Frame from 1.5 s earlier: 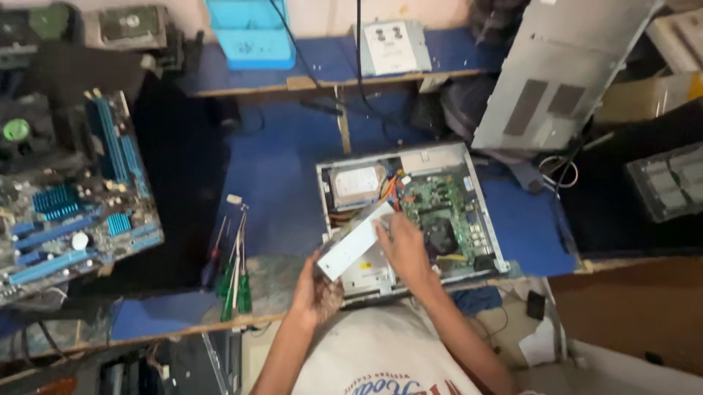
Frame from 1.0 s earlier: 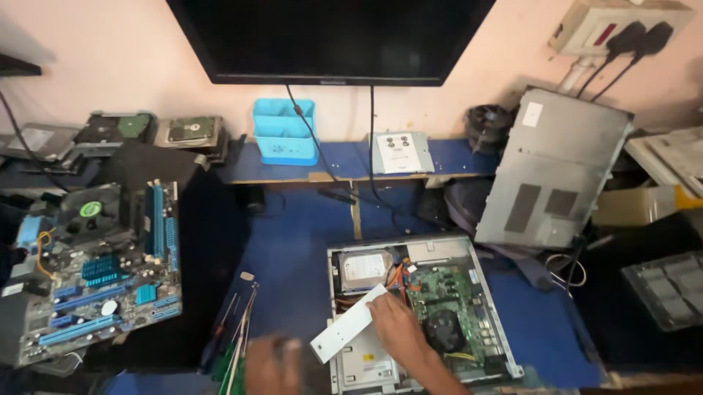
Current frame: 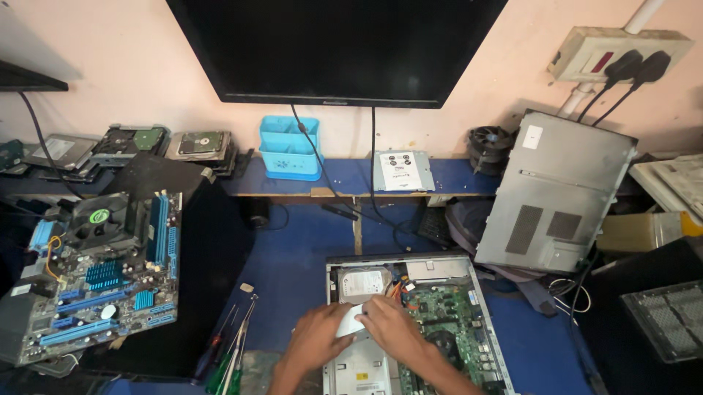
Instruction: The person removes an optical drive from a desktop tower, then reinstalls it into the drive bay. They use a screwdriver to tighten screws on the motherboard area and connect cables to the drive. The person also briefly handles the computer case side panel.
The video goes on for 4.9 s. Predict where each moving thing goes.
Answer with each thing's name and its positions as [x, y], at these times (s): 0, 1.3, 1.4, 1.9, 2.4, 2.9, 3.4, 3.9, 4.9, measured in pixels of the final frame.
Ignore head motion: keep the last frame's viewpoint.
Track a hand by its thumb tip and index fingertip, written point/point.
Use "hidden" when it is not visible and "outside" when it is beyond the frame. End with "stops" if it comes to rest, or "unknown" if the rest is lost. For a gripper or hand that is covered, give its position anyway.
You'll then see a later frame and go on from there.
silver optical drive: [350, 324] [331, 329] [330, 330] [325, 329] [323, 328] [319, 330] [312, 335] [308, 339] [298, 342]
left hand: [351, 339]/[349, 306] [330, 345]/[329, 313] [330, 346]/[329, 314] [326, 343]/[325, 312] [323, 344]/[323, 314] [318, 345]/[318, 316] [311, 351]/[311, 324] [307, 356]/[308, 325] [297, 359]/[299, 327]
right hand: [360, 320]/[366, 316] [340, 327]/[346, 320] [342, 325]/[343, 323] [334, 327]/[340, 317] [335, 324]/[338, 321] [332, 325]/[333, 321] [325, 332]/[329, 327] [322, 337]/[325, 331] [308, 342]/[315, 329]

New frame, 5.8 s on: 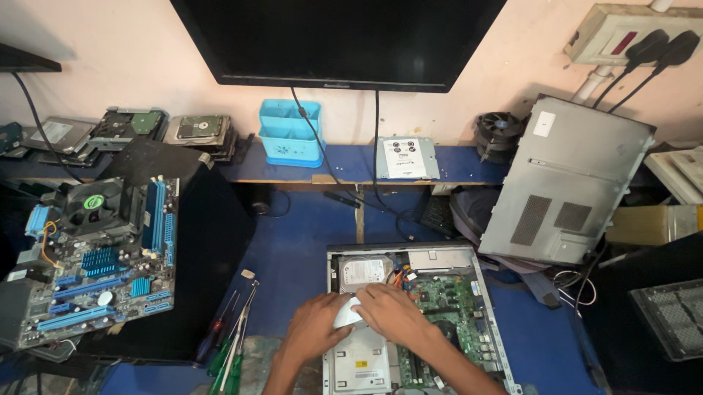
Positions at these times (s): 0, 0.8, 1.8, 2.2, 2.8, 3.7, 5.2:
silver optical drive: [347, 314] [345, 314] [348, 306] [347, 324] [361, 340] [355, 324] [351, 321]
left hand: [350, 330]/[348, 299] [346, 329]/[344, 300] [344, 321]/[331, 295] [327, 316]/[345, 324] [365, 365]/[347, 323] [345, 357]/[336, 322] [344, 355]/[332, 320]
right hand: [356, 310]/[365, 303] [370, 313]/[360, 307] [390, 281]/[387, 291] [403, 305]/[403, 326] [385, 325]/[378, 328] [362, 319]/[353, 314] [371, 301]/[373, 299]

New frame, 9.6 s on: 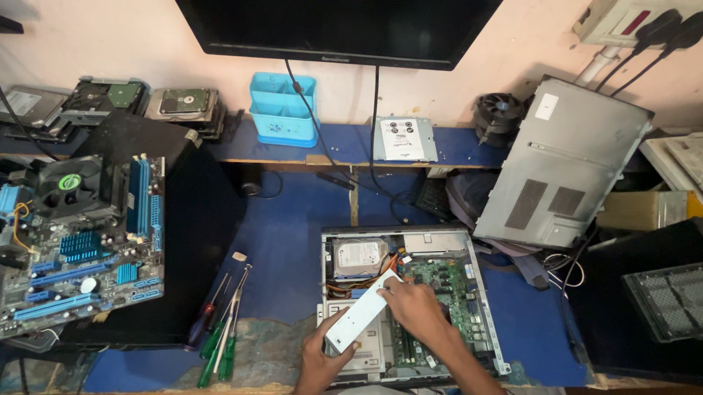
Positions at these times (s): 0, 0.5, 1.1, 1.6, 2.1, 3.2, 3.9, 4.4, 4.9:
silver optical drive: [364, 311] [363, 311] [362, 312] [360, 311] [361, 308] [197, 363] [191, 349] [206, 334] [223, 327]
left hand: [355, 344]/[345, 310] [354, 345]/[343, 311] [355, 344]/[343, 311] [354, 343]/[343, 309] [352, 341]/[341, 310] [155, 351]/[170, 346] [168, 320]/[182, 322] [187, 304]/[195, 308] [202, 298]/[214, 301]
right hand: [381, 291]/[389, 288] [382, 293]/[387, 290] [381, 295]/[393, 287] [382, 291]/[390, 285] [506, 263]/[501, 271] [406, 341]/[423, 336] [323, 337]/[344, 331] [325, 324]/[344, 318] [262, 311]/[268, 275]

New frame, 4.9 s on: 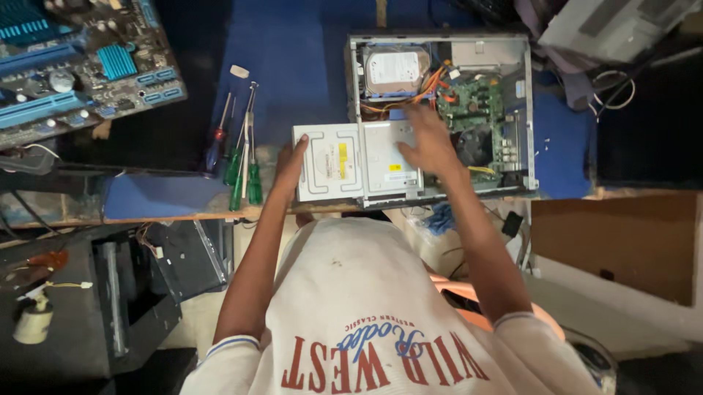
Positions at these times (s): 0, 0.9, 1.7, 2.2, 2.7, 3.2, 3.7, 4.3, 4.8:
silver optical drive: [332, 161] [409, 133] [409, 136] [401, 129] [401, 131] [405, 134] [402, 127] [413, 125] [427, 121]
left hand: [308, 130]/[309, 134] [375, 96]/[360, 95] [383, 136]/[367, 115] [390, 139]/[365, 113] [382, 133]/[361, 113] [385, 129]/[364, 104] [383, 116]/[365, 104] [384, 107]/[358, 106] [425, 111]/[383, 94]
right hand: [394, 143]/[399, 101] [407, 108]/[405, 72] [406, 115]/[417, 84] [427, 120]/[451, 89] [432, 124]/[446, 98] [441, 103]/[449, 93] [439, 114]/[451, 90] [434, 101]/[453, 79] [461, 93]/[476, 74]

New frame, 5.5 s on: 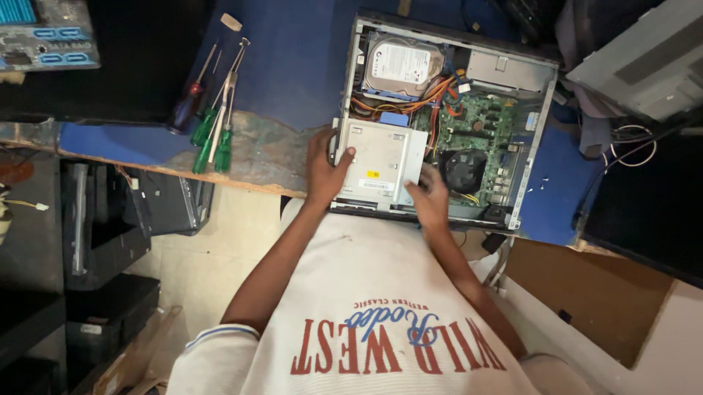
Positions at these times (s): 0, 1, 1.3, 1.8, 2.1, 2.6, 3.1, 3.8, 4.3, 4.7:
silver optical drive: [381, 162] [341, 148] [354, 151] [359, 151] [362, 152] [376, 154] [375, 152] [377, 148] [379, 135] [377, 138]
left hand: [355, 145]/[337, 120] [325, 112]/[313, 86] [336, 113]/[324, 92] [328, 106]/[325, 88] [330, 115]/[332, 105] [342, 118]/[336, 112] [340, 118]/[334, 113] [342, 114]/[337, 112] [343, 103]/[335, 97] [340, 107]/[333, 108]
right hand: [402, 170]/[414, 149] [387, 173]/[408, 132] [389, 172]/[408, 133] [387, 154]/[400, 129] [385, 149]/[388, 135] [394, 156]/[418, 138] [399, 132]/[410, 112] [396, 116]/[404, 104] [394, 114]/[412, 88] [394, 115]/[410, 93]

